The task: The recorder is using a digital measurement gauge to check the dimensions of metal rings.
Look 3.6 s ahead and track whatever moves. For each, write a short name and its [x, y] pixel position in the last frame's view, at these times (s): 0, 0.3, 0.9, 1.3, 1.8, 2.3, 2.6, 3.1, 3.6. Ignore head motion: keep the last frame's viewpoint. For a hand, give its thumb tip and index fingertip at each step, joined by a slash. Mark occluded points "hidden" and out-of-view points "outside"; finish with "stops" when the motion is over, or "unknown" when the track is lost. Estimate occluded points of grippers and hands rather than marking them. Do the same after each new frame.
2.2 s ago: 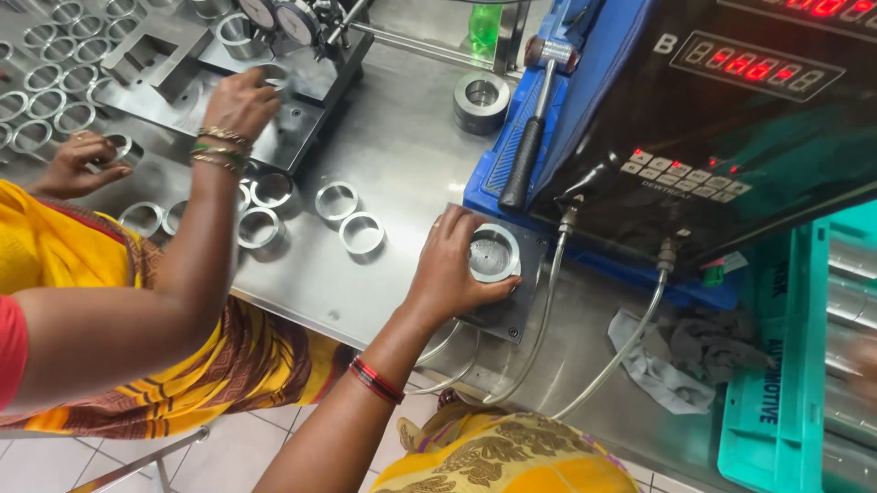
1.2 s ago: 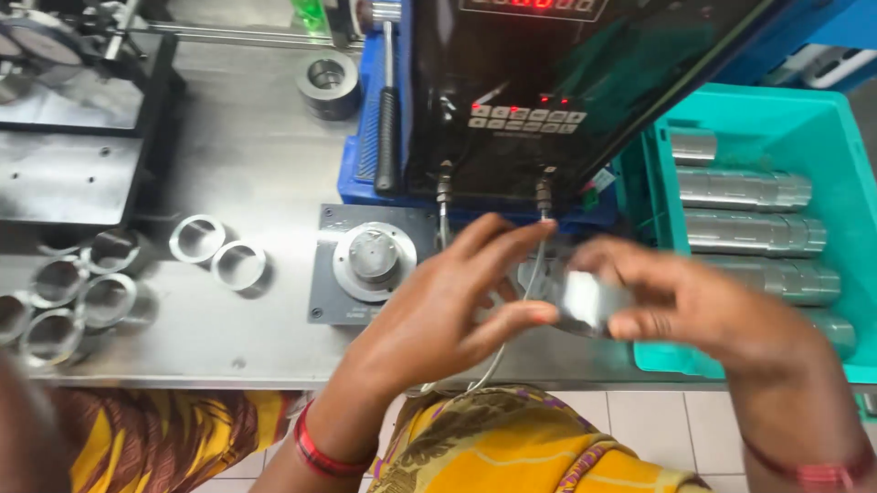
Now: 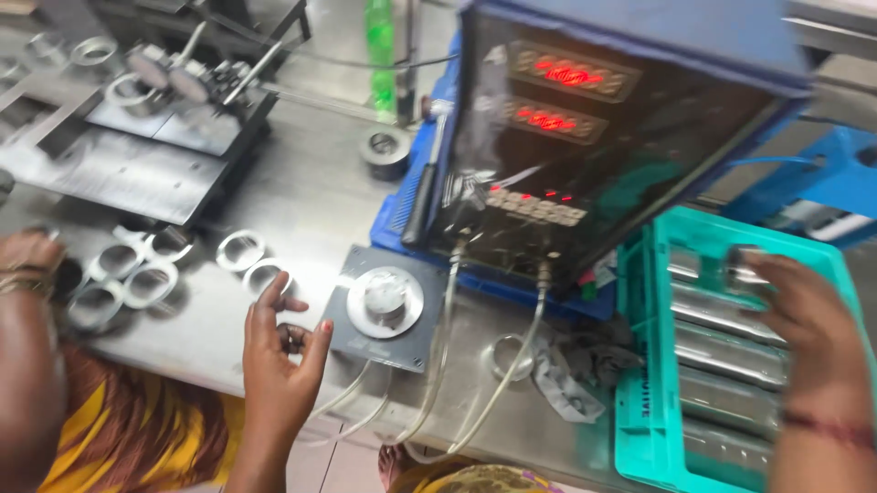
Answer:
shiny metal ring: [747, 270] [579, 331] [403, 282] [394, 297] [397, 294] [395, 289] [406, 280] [277, 280] [246, 274]
shiny metal ring: hidden hidden hidden hidden hidden [778, 284] [641, 330] [387, 282] [388, 294]
left hand: [330, 325]/[285, 273] [270, 311]/[227, 276] [287, 305]/[240, 269] [307, 285]/[262, 235] [396, 301]/[360, 257] [336, 300]/[327, 253] [420, 315]/[390, 238] [309, 297]/[259, 246] [339, 291]/[317, 252]
right hand: [766, 270]/[755, 258] [585, 350]/[566, 293] [374, 313]/[374, 253] [656, 320]/[652, 311] [702, 259]/[712, 268] [781, 280]/[772, 287] [648, 370]/[631, 306] [376, 316]/[363, 255] [541, 341]/[537, 310]

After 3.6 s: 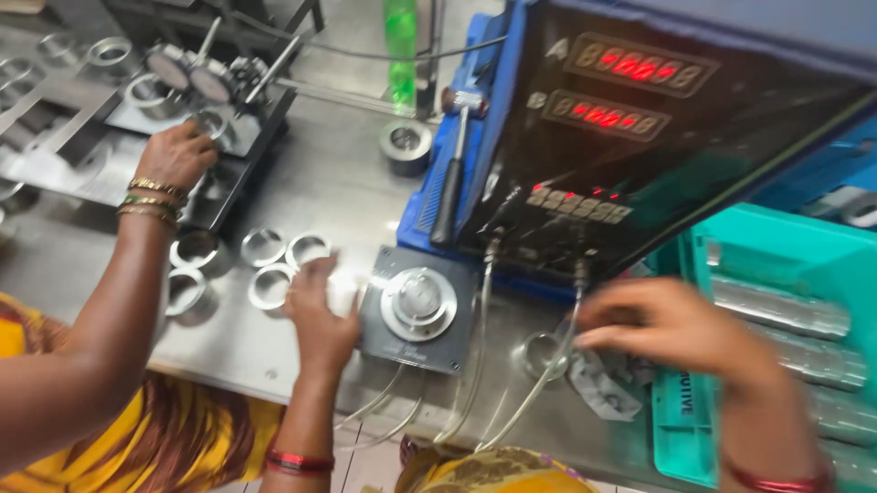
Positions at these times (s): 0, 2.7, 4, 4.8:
shiny metal ring: hidden [439, 298] [416, 296] [320, 312]
shiny metal ring: hidden hidden [535, 319] [425, 296]
left hand: [368, 298]/[342, 259] [415, 310]/[405, 285] [431, 322]/[401, 256] [339, 332]/[312, 293]
right hand: [587, 342]/[577, 309] outside [536, 368]/[535, 285] [436, 349]/[436, 275]

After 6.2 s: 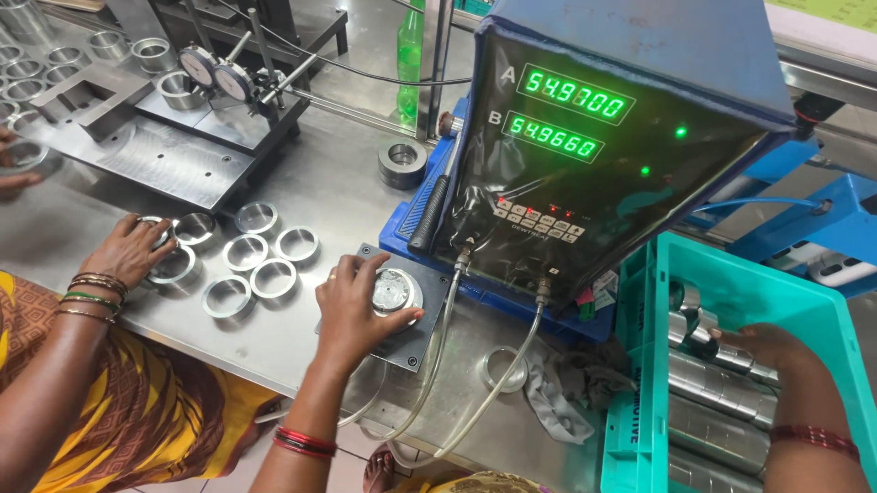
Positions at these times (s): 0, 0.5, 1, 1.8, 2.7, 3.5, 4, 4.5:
shiny metal ring: [392, 290] [391, 287] [379, 280] [296, 313] [272, 287] stops
shiny metal ring: hidden [734, 342] [678, 310] [366, 268] [370, 271] [394, 270] [418, 279] [427, 286]
left hand: [421, 318]/[384, 254] [290, 276]/[288, 255] [387, 312]/[369, 241] [316, 333]/[284, 288] [315, 277]/[307, 258] [377, 281]/[377, 276] unknown
right hand: [713, 338]/[740, 339] [722, 327]/[749, 340] [675, 362]/[661, 287] [371, 300]/[359, 244] [370, 310]/[372, 250] [377, 313]/[379, 255] [414, 295]/[425, 286] [445, 259]/[408, 280]

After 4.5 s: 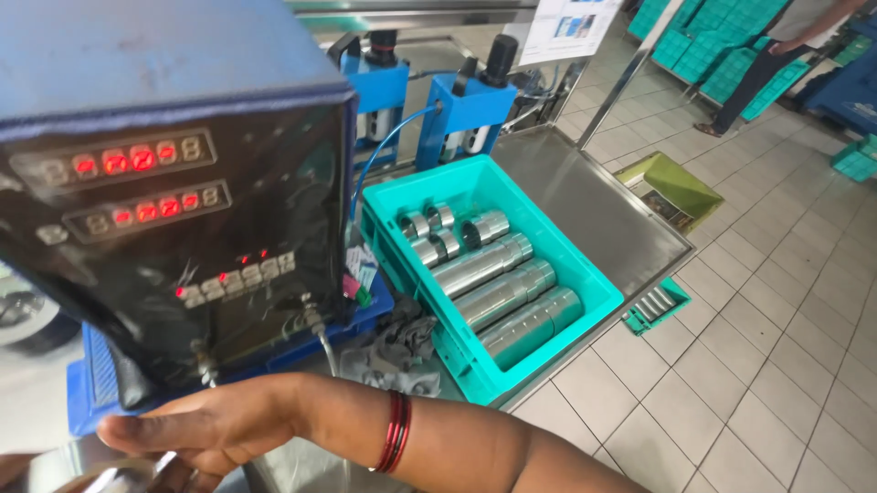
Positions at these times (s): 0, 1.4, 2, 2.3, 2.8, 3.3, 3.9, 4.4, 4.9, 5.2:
shiny metal ring: [126, 479] [86, 489] [113, 483] [113, 483] [130, 470] [99, 487] outside outside outside outside
shiny metal ring: hidden hidden hidden hidden [477, 235] [459, 250] [163, 425] [166, 451] stops
right hand: [134, 424]/[106, 482] outside/[77, 448] [292, 442]/[266, 400] [469, 235]/[476, 232] [476, 222]/[470, 225] [450, 288]/[411, 245] outside/[29, 477] [215, 473]/[163, 407] [440, 251]/[449, 257] [444, 237]/[446, 236]

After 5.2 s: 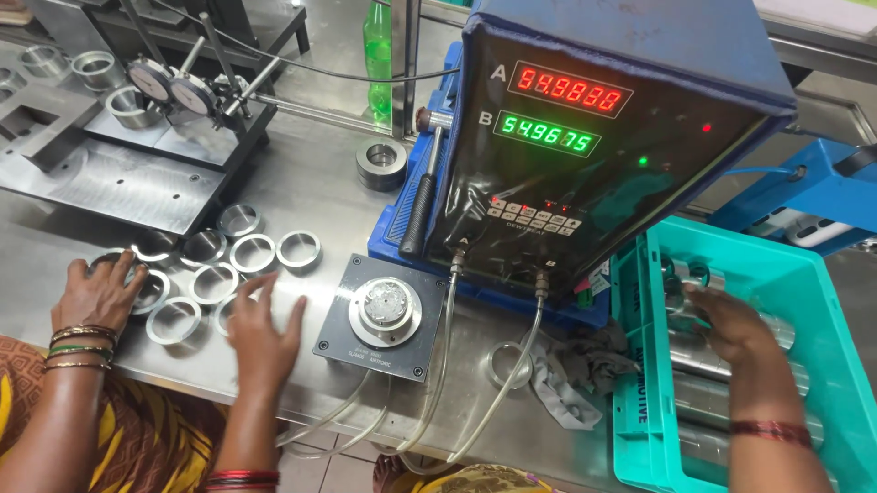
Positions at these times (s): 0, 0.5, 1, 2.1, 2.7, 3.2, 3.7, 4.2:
shiny metal ring: [385, 304] [392, 305] [390, 309] [382, 306] [384, 306] [369, 270] [304, 304] [280, 274]
shiny metal ring: [685, 304] [754, 332] [738, 332] [722, 324] [691, 331] [463, 300] [392, 294] [397, 304]
left hand: [309, 310]/[281, 277] [432, 340]/[384, 263] [400, 345]/[394, 269] [411, 348]/[376, 266] [338, 309]/[312, 263] [393, 306]/[356, 234] [327, 313]/[294, 271] [310, 279]/[276, 235]
right hand: [691, 290]/[689, 291] [763, 342]/[739, 333] [746, 343]/[737, 334] [727, 337]/[740, 306] [687, 356]/[680, 292] [438, 357]/[426, 284] [366, 330]/[355, 271] [674, 317]/[668, 307]

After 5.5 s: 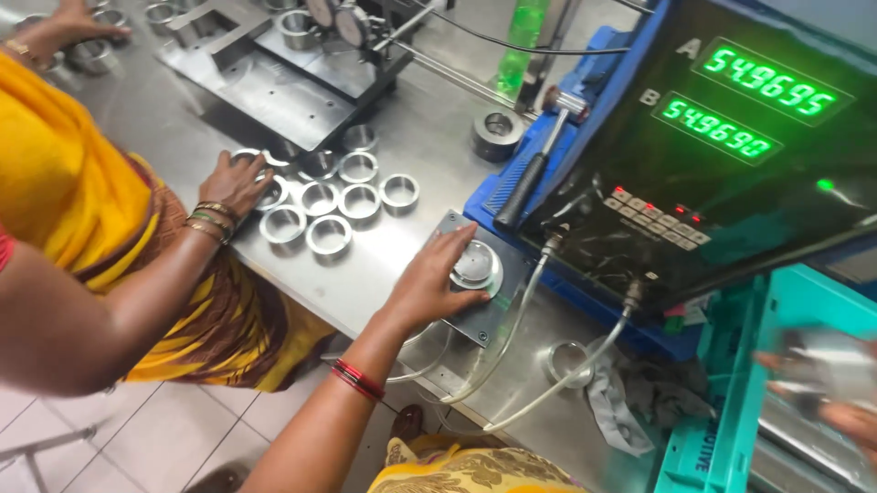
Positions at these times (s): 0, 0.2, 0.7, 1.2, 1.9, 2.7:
shiny metal ring: [473, 263] [468, 255] [365, 258] [362, 252] [362, 252] hidden
shiny metal ring: [819, 367] [596, 299] [445, 251] [463, 263] [459, 267] [365, 247]
shiny metal ring: hidden hidden hidden hidden [776, 355] [458, 257]
left hand: [486, 308]/[475, 226] [478, 286]/[470, 208] [384, 277]/[364, 226] [464, 301]/[455, 230] [446, 274]/[434, 226] [394, 271]/[364, 207]
right hand: [805, 409]/[791, 351] [590, 342]/[589, 266] [443, 287]/[440, 225] [788, 340]/[795, 335] [785, 342]/[777, 336] [442, 291]/[448, 228]

